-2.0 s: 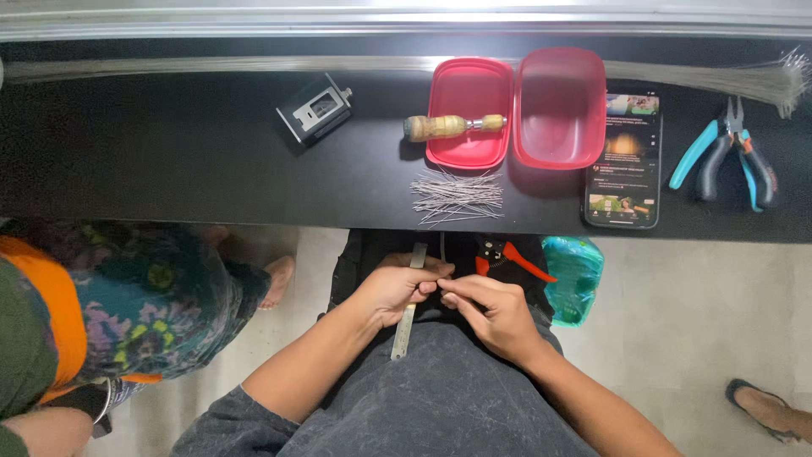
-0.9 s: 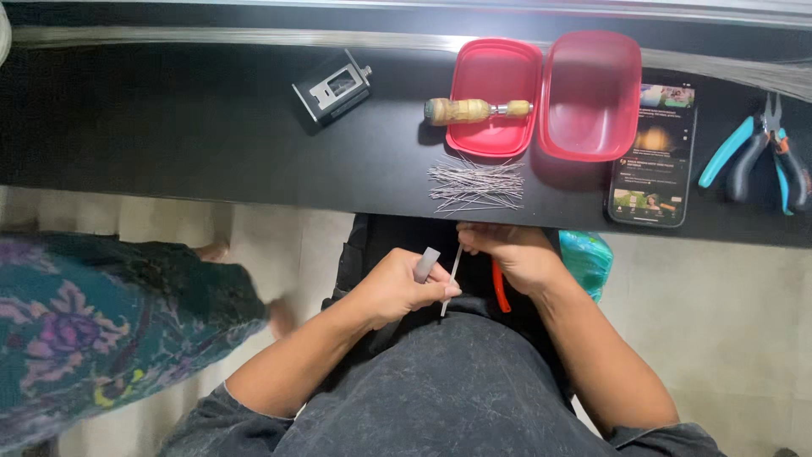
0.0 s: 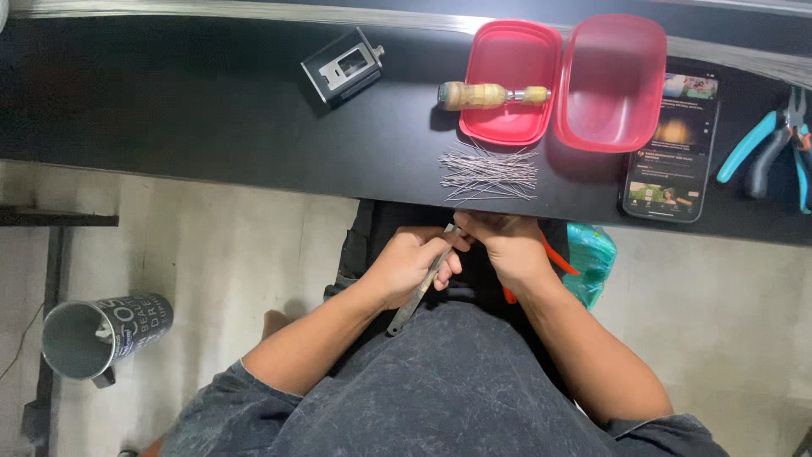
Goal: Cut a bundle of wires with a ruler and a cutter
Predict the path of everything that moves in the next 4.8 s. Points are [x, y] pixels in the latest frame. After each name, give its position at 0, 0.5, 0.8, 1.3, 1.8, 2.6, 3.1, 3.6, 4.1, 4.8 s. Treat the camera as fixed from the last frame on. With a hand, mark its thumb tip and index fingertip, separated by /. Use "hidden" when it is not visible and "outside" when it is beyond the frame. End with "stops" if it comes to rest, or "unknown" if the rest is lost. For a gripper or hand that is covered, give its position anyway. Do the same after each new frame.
steel ruler: [422, 282] [401, 283] [388, 317] [395, 313] [397, 311] [423, 256] [456, 190] [403, 252] [432, 264] [434, 264]
orange-handled wire cutter: [533, 260] [533, 260] [523, 259] [503, 291] [462, 279] [546, 299] [540, 243] stops
small bundle of thin wires: [447, 244] [422, 230] [428, 247] [438, 248] [441, 246] [462, 248] [479, 250] [479, 250] [479, 249] [485, 252]
left hand: [455, 237]/[467, 245] [428, 234]/[440, 245] [419, 270]/[429, 280] [430, 270]/[438, 282] [432, 269]/[440, 281] [469, 252]/[483, 248] [527, 210]/[560, 186] [466, 226]/[448, 234] [482, 234]/[473, 245] [484, 247]/[477, 254]
right hand: [453, 217]/[457, 222] [459, 244]/[465, 227] [492, 279]/[537, 254] [512, 307]/[491, 266] [471, 300]/[447, 285] [535, 320]/[515, 273] [511, 277]/[529, 226] [510, 282]/[505, 250] [486, 281]/[473, 261] [480, 275]/[476, 265]

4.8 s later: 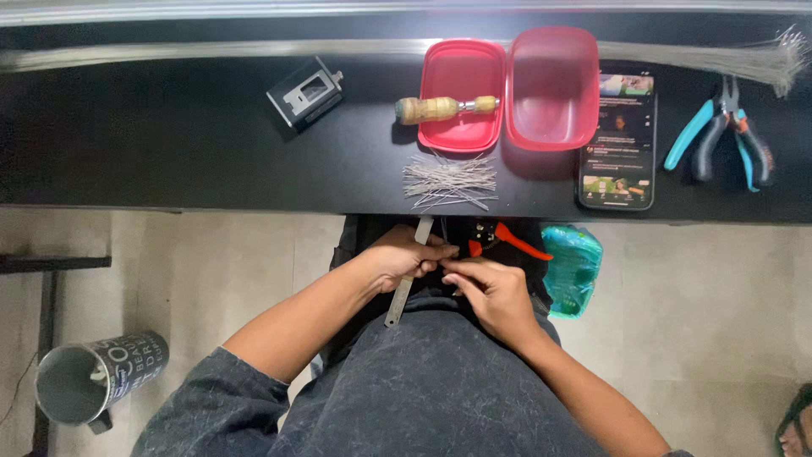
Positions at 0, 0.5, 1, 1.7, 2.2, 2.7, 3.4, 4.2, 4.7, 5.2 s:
steel ruler: [409, 270] [403, 273] [388, 282] [388, 286] [406, 284] [403, 283] [383, 283] [373, 316] stops
orange-handled wire cutter: [497, 240] [497, 240] [497, 240] [497, 240] [497, 240] [497, 240] [497, 240] [477, 265] [444, 277] [445, 282]
small bundle of thin wires: [447, 251] [442, 252] [427, 260] [426, 266] [416, 257] [418, 249] [395, 234] [407, 251] [412, 249] [415, 249]
left hand: [454, 250]/[449, 257] [453, 255]/[452, 252] [439, 279]/[435, 280] [432, 251]/[432, 262] [430, 234]/[445, 244] [426, 235]/[442, 247] [404, 236]/[416, 245] [403, 274]/[410, 284] [408, 272]/[414, 282] [407, 269]/[414, 281]
right hand: [450, 277]/[445, 267] [448, 279]/[447, 269] [436, 252]/[427, 249] [440, 228]/[446, 226] [423, 211]/[434, 220] [421, 210]/[431, 224] [430, 230]/[431, 222] [476, 288]/[485, 265] [449, 300]/[443, 300] [441, 297]/[427, 278]

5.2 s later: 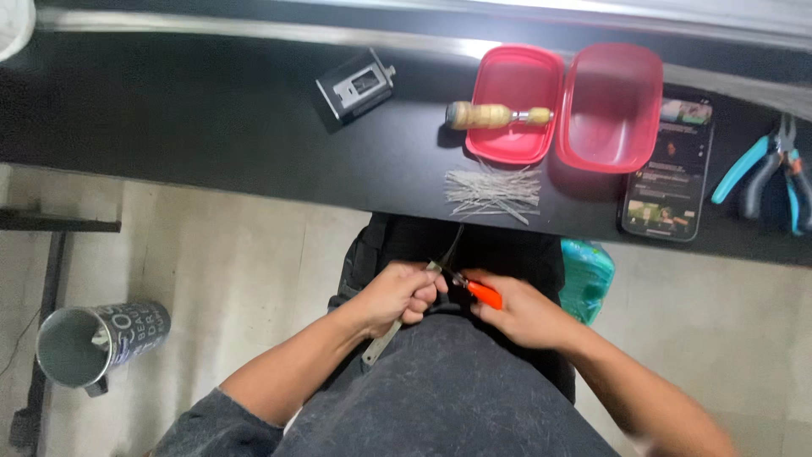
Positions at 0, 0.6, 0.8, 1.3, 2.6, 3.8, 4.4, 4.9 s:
steel ruler: [401, 314] [465, 193] [470, 185] hidden [440, 271] [434, 272] [412, 298] [417, 293]
orange-handled wire cutter: [477, 291] [547, 296] [551, 292] [537, 261] [550, 263] stops
small bundle of thin wires: [448, 254] [474, 263] [474, 263] [474, 263] [493, 264] [483, 258] [463, 294] [471, 280]
left hand: [436, 273]/[443, 285] [526, 203]/[528, 193] [520, 195]/[558, 174] [442, 248]/[443, 252] [493, 237]/[486, 241] [488, 258]/[487, 255] [467, 305]/[463, 301] [471, 274]/[469, 283]
right hand: [471, 305]/[456, 284] [530, 313]/[522, 263] [534, 307]/[527, 257] [498, 279]/[532, 236] [483, 289]/[483, 266] [484, 293]/[486, 266] [472, 255]/[470, 246] [474, 246]/[481, 252]

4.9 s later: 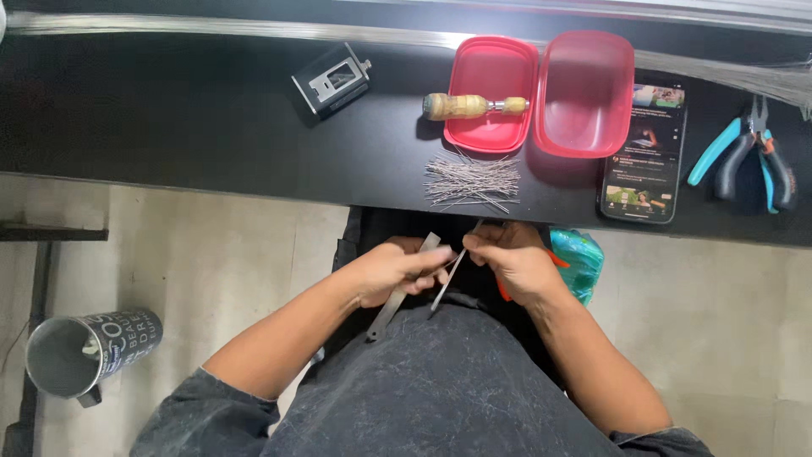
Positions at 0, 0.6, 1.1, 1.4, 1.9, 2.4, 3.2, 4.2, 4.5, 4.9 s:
steel ruler: [402, 287] [414, 288] [415, 288] [414, 289] [368, 316] [378, 318] [387, 322] [423, 212] [438, 179] [430, 211]
orange-handled wire cutter: [527, 263] [527, 263] [527, 263] [527, 263] [512, 253] [510, 299] [453, 297] [524, 315] [536, 314] [516, 257]
small bundle of thin wires: [453, 270] [437, 259] [439, 256] [440, 253] [428, 253] [431, 255] [436, 255] [451, 259] [459, 261] [449, 244]
left hand: [455, 266]/[453, 275] [452, 247]/[464, 258] [456, 244]/[466, 253] [452, 246]/[461, 257] [409, 281]/[422, 293] [415, 281]/[423, 298] [423, 286]/[435, 295] [477, 208]/[488, 208] [495, 189]/[530, 160] [446, 251]/[436, 236]
right hand: [458, 239]/[465, 244] [444, 228]/[458, 240] [441, 229]/[453, 238] [440, 229]/[453, 243] [481, 277]/[522, 231] [516, 316]/[501, 274] [461, 317]/[432, 295] [517, 339]/[491, 291] [523, 338]/[499, 288] [499, 282]/[516, 265]

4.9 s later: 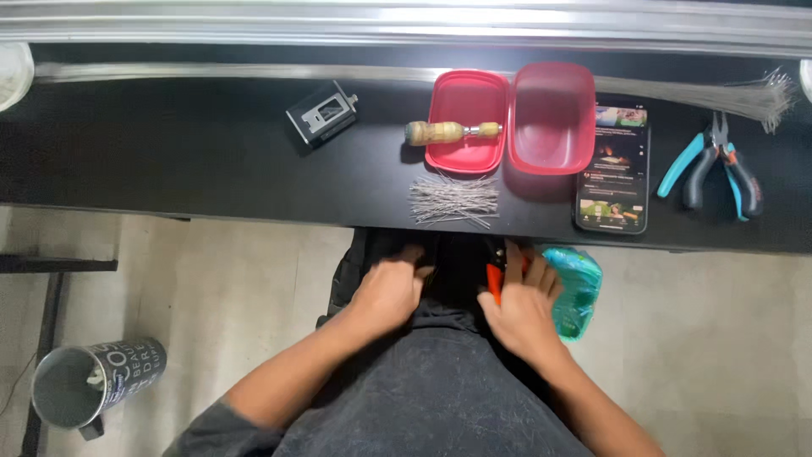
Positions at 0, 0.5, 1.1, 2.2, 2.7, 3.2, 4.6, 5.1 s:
steel ruler: [414, 227] [415, 249] [400, 253] [401, 269] [412, 282] [408, 301] [416, 306] [413, 309]
orange-handled wire cutter: [501, 269] [486, 272] [471, 275] stops
small bundle of thin wires: [434, 258] [433, 249] [425, 254] [433, 263] [441, 273] [448, 292] [448, 265] [444, 265]
left hand: [431, 264]/[423, 251] [435, 257]/[416, 251] [437, 252]/[433, 254] [442, 271]/[439, 264] [449, 287]/[446, 281] [446, 319]/[444, 311] [450, 269]/[460, 282] [445, 270]/[455, 282]
right hand: [486, 294]/[503, 278] [469, 299]/[499, 243] [428, 277]/[420, 272] [429, 305]/[431, 284] [438, 312]/[440, 301] [448, 281]/[444, 276] [449, 255]/[469, 240] [441, 257]/[447, 263]

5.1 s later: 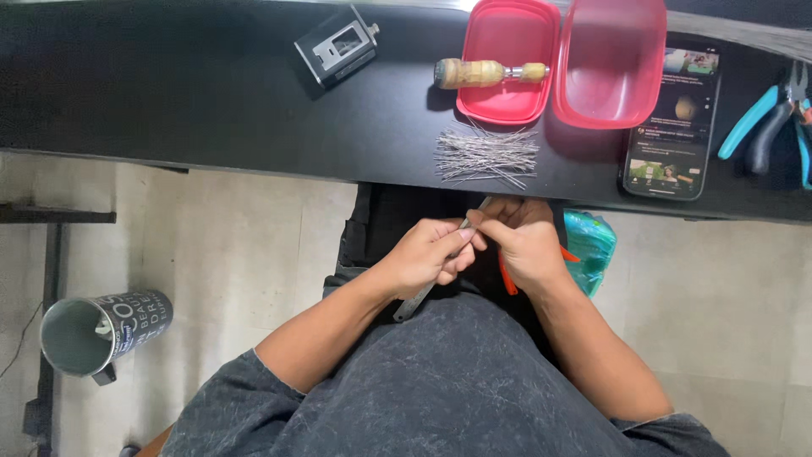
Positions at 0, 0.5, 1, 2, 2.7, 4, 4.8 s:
steel ruler: [433, 272] [382, 287] [348, 299] [367, 295] [378, 309] [445, 130] hidden
orange-handled wire cutter: [527, 258] [512, 240] [441, 255] [457, 280] [425, 279] [516, 222] [516, 227]
small bundle of thin wires: [468, 226] [419, 233] [377, 243] [404, 246] [408, 256] hidden hidden
left hand: [469, 231]/[480, 245] [415, 248]/[425, 262] [374, 260]/[387, 275] [399, 263]/[408, 278] [408, 270]/[415, 281] [511, 136]/[534, 106] [398, 256]/[410, 238]
right hand: [467, 216]/[473, 224] [502, 269]/[532, 215] [452, 257]/[440, 225] [468, 289]/[452, 249] [444, 295]/[415, 272] [490, 247]/[510, 200] [417, 255]/[428, 240]

